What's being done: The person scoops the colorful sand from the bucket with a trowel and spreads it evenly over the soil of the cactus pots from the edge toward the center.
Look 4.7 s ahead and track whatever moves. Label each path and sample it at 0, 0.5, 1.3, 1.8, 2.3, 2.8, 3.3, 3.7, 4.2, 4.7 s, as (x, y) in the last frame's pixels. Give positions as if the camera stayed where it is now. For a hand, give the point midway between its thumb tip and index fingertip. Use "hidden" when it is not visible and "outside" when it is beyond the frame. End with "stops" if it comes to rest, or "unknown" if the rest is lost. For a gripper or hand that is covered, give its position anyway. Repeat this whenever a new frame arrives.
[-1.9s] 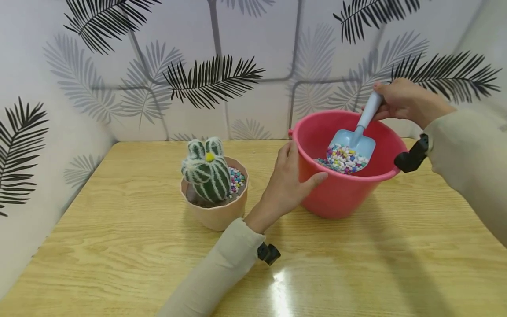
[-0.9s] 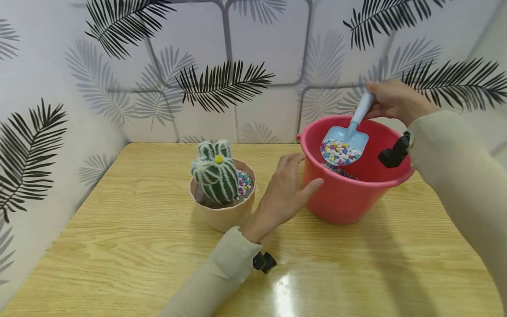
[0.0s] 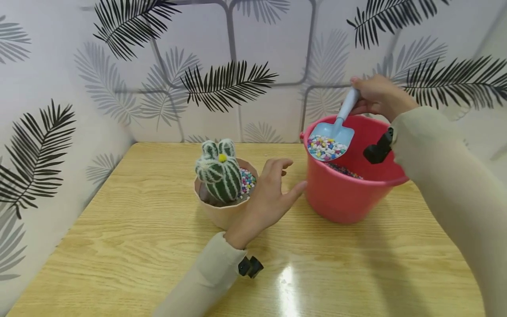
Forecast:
light blue trowel: (336, 129) (324, 128) (304, 130) (294, 131) (288, 131) (279, 129) (271, 135) (270, 139) (269, 143) (268, 143)
left hand: (297, 170) (283, 177) (265, 189) (252, 195) (237, 197) (221, 194) (215, 188) stops
right hand: (342, 89) (331, 89) (310, 94) (300, 95) (296, 94) (287, 91) (281, 97) (282, 101) (282, 103) (281, 105)

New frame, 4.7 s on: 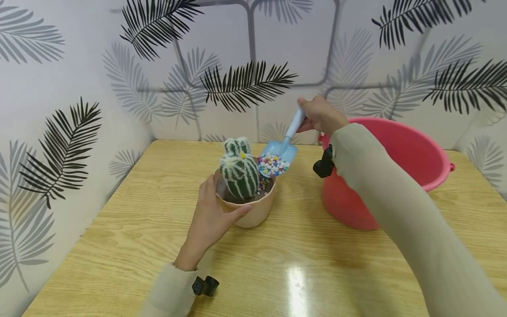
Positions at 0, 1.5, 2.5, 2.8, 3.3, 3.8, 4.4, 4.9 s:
light blue trowel: (284, 144) (282, 143) (283, 139) (284, 134) (281, 137) (278, 142) (288, 133) (306, 124)
left hand: (235, 186) (240, 182) (242, 181) (235, 183) (235, 183) (235, 184) (235, 188) (244, 203)
right hand: (300, 106) (298, 102) (293, 95) (295, 89) (288, 95) (282, 103) (302, 90) (322, 80)

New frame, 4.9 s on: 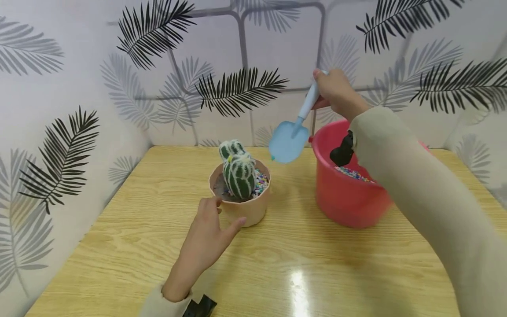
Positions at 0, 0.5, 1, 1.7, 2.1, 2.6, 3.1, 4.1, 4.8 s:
light blue trowel: (296, 126) (312, 119) (339, 116) (373, 130) (384, 140) (383, 146) (377, 150) (380, 146) (379, 151)
pink-red plastic bucket: (360, 174) (360, 174) (360, 174) (373, 173) (388, 172) stops
left hand: (237, 203) (278, 205) (311, 182) (341, 158) (355, 163) (355, 157) stops
right hand: (310, 84) (328, 76) (365, 67) (391, 85) (395, 97) (385, 109) (372, 120) (380, 124) (372, 130)

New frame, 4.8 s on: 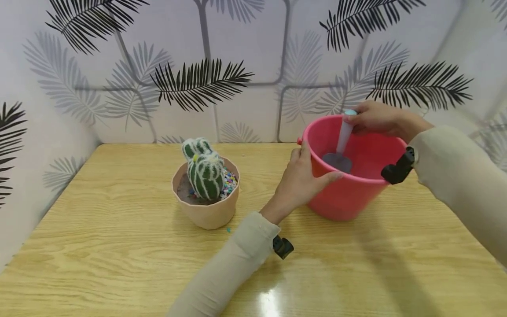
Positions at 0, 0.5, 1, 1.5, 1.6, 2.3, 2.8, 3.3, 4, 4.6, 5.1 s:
light blue trowel: (341, 147) (345, 148) (345, 150) (342, 145) (342, 146) (342, 151) (347, 154) (352, 155) (357, 151) (365, 148) (371, 141)
right hand: (335, 126) (340, 126) (342, 123) (345, 118) (345, 118) (339, 123) (341, 126) (348, 123) (360, 117) (375, 110) (379, 102)

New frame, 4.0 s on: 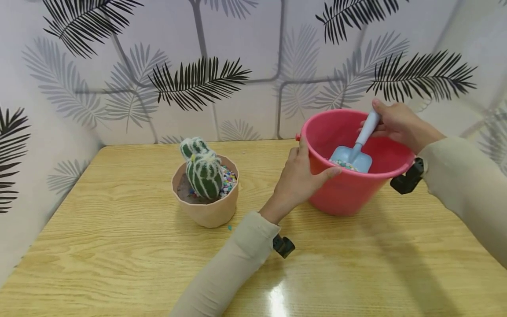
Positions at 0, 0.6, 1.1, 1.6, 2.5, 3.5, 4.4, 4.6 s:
light blue trowel: (357, 146) (366, 143) (371, 135) (374, 134) (370, 139) (349, 119) (313, 120) (306, 122)
pink-red plastic bucket: (352, 163) (352, 163) (352, 164) (352, 163) (345, 164) (342, 167) stops
left hand: (319, 150) (319, 150) (318, 150) (317, 151) (311, 159) (282, 170) (250, 184) (244, 186)
right hand: (359, 111) (375, 103) (379, 95) (380, 92) (370, 102) (349, 84) (314, 85) (305, 86)

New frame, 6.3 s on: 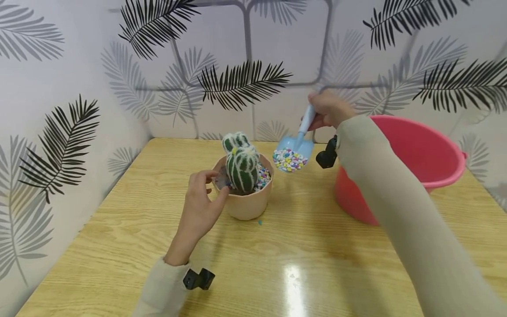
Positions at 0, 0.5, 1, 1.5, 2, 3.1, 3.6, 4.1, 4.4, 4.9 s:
light blue trowel: (298, 141) (293, 148) (289, 148) (288, 146) (287, 145) (285, 143) (286, 141) (288, 139) (287, 135) (287, 132)
left hand: (227, 179) (228, 176) (230, 178) (228, 177) (234, 178) (234, 181) (237, 182) (235, 181) (238, 182) (240, 181)
right hand: (307, 106) (302, 110) (302, 109) (302, 107) (301, 108) (298, 108) (299, 106) (297, 102) (294, 98) (291, 90)

